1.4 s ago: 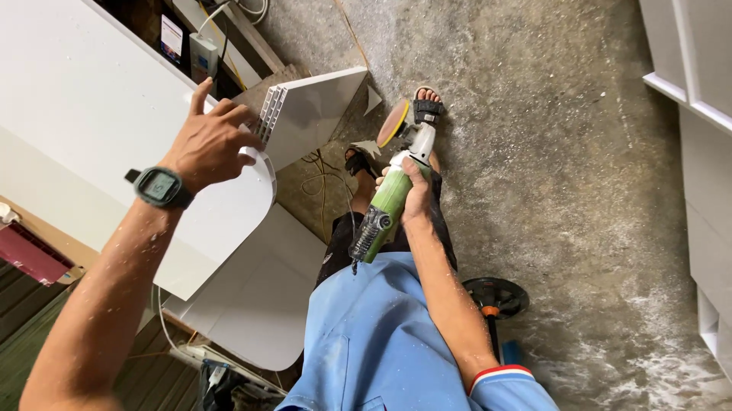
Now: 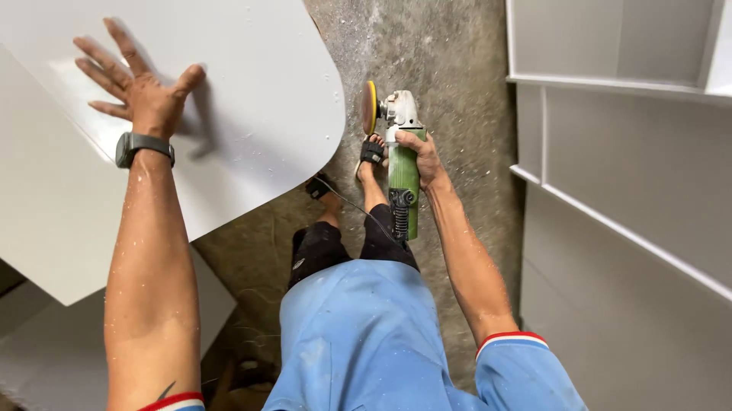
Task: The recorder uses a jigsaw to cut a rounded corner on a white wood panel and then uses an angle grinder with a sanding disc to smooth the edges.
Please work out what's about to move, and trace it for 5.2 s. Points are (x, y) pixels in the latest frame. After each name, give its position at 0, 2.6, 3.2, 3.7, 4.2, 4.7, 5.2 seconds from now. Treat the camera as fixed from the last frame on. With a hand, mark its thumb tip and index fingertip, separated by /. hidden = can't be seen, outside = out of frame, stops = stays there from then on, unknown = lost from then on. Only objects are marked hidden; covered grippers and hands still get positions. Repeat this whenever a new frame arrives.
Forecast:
green angle grinder with sanding disc: (403, 167) (322, 221) (270, 293) (204, 305) outside outside outside
white panel with rounded corner: (109, 80) (109, 80) (109, 80) (109, 80) (109, 80) (109, 80) outside
right hand: (400, 137)/(390, 135) (374, 162)/(356, 171) (330, 193)/(310, 204) (321, 172)/(307, 176) (150, 170)/(148, 178) (187, 129)/(218, 137) (265, 123)/(262, 122)

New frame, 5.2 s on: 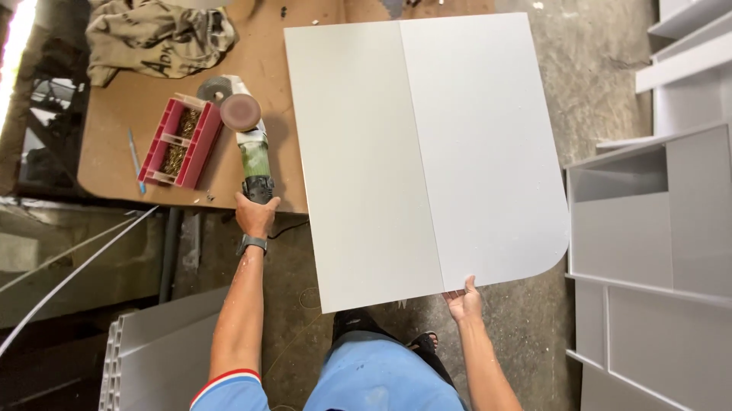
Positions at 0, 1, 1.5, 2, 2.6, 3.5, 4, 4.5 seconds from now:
green angle grinder with sanding disc: (254, 154) (425, 249) (425, 249) (425, 249) (425, 249) (425, 249) (542, 334) outside
white panel with rounded corner: (421, 148) (507, 170) (423, 240) (541, 199) stops
left hand: (276, 197)/(247, 195) (341, 298)/(326, 282) (383, 344)/(373, 331) (403, 337)/(390, 320) (358, 361)/(353, 352) (289, 251)/(280, 241) unknown
right hand: (471, 278)/(457, 273) (538, 293)/(535, 287) (544, 273)/(541, 255) (481, 333)/(510, 299) (623, 264)/(589, 269) (513, 320)/(543, 321) (523, 371)/(525, 350) (506, 370)/(487, 326)

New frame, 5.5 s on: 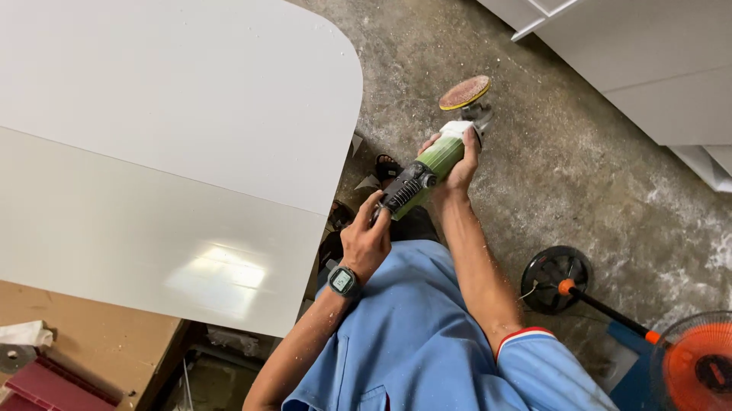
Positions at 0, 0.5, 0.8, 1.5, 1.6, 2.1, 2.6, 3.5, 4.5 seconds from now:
green angle grinder with sanding disc: (436, 161) (404, 174) (400, 171) (402, 160) (403, 156) (409, 138) (420, 115) (439, 67) (430, 13)
left hand: (384, 219)/(386, 211) (253, 155)/(239, 134) (206, 94)/(174, 68) (209, 91)/(175, 68) (210, 93)/(174, 70) (209, 95)/(178, 78) (209, 102)/(175, 81) (214, 111)/(181, 95) (224, 119)/(189, 100)
right hand: (478, 131)/(447, 128) (415, 142)/(402, 151) (403, 144)/(392, 155) (405, 132)/(396, 143) (406, 129)/(397, 141) (410, 112)/(404, 124) (416, 90)/(411, 103) (423, 51)/(421, 56) (404, 8)/outside

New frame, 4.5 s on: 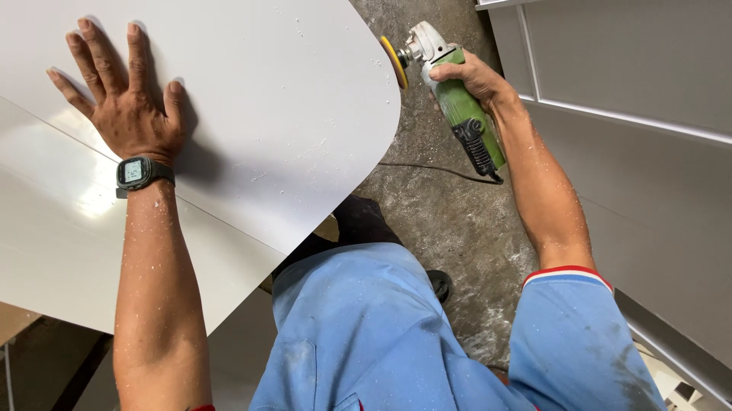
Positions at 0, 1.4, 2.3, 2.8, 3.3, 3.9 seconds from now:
green angle grinder with sanding disc: (454, 97) (478, 85) (429, 162) (429, 116) (427, 101) (424, 88)
left hand: (178, 77)/(135, 24) (153, 63)/(110, 10) (322, 112)/(337, 69) (229, 125)/(115, 108) (248, 124)/(141, 108) (247, 126)/(151, 103)
right hand: (434, 75)/(435, 57) (464, 55)/(460, 46) (433, 133)/(414, 132) (411, 92)/(403, 91) (403, 80)/(398, 83) (397, 70)/(395, 69)

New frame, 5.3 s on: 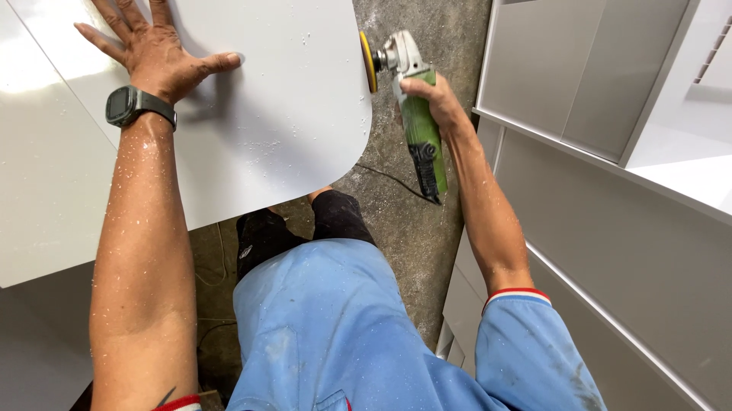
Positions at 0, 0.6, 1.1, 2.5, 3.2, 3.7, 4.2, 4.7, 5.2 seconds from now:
green angle grinder with sanding disc: (417, 114) (408, 190) (418, 203) (381, 224) outside outside outside outside outside
white panel with rounded corner: (103, 63) (103, 63) (103, 63) (103, 63) (103, 63) (103, 63) outside outside outside
left hand: (245, 65)/outside (246, 54)/outside (229, 139)/(163, 61) (276, 265)/(270, 228) outside outside outside outside outside
right hand: (404, 84)/(404, 82) (406, 161)/(397, 156) (424, 170)/(414, 164) (416, 198)/(393, 188) outside outside (134, 113)/(135, 116) (180, 123)/(179, 114) (273, 132)/(277, 118)

